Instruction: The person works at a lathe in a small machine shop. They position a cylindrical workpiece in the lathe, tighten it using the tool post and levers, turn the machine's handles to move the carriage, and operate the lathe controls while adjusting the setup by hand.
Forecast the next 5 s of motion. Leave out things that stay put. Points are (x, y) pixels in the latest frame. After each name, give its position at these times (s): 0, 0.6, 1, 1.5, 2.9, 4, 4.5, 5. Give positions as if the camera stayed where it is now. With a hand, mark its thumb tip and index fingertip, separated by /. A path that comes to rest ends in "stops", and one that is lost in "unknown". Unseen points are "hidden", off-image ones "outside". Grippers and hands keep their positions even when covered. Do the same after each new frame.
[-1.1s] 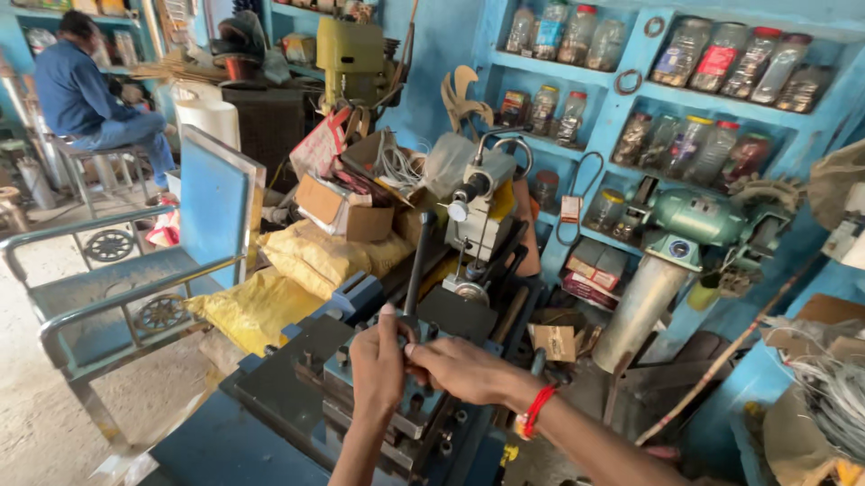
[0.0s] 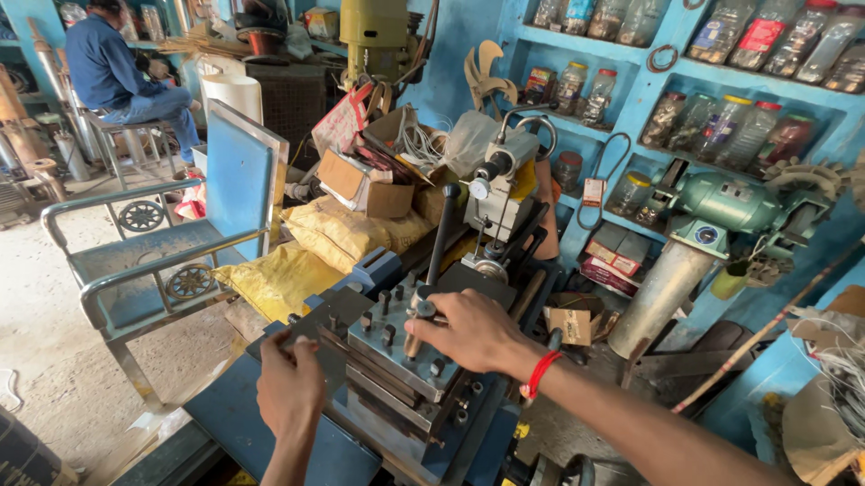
metal T-handle tool post wrench: (418, 327) (415, 326) (430, 321) (416, 329) hidden hidden hidden (395, 334)
left hand: (302, 339)/(287, 333) (330, 358)/(311, 350) (361, 363)/(331, 345) (374, 331)/(369, 312) (478, 266)/(464, 296) (406, 220)/(404, 258) (412, 248)/(413, 270) (421, 245)/(415, 274)
right hand: (411, 327)/(433, 340) (404, 319)/(425, 313) (424, 308)/(436, 310) (406, 329)/(431, 319) (425, 353)/(463, 318) (410, 300)/(418, 279) (400, 320)/(415, 284) (392, 323)/(416, 292)

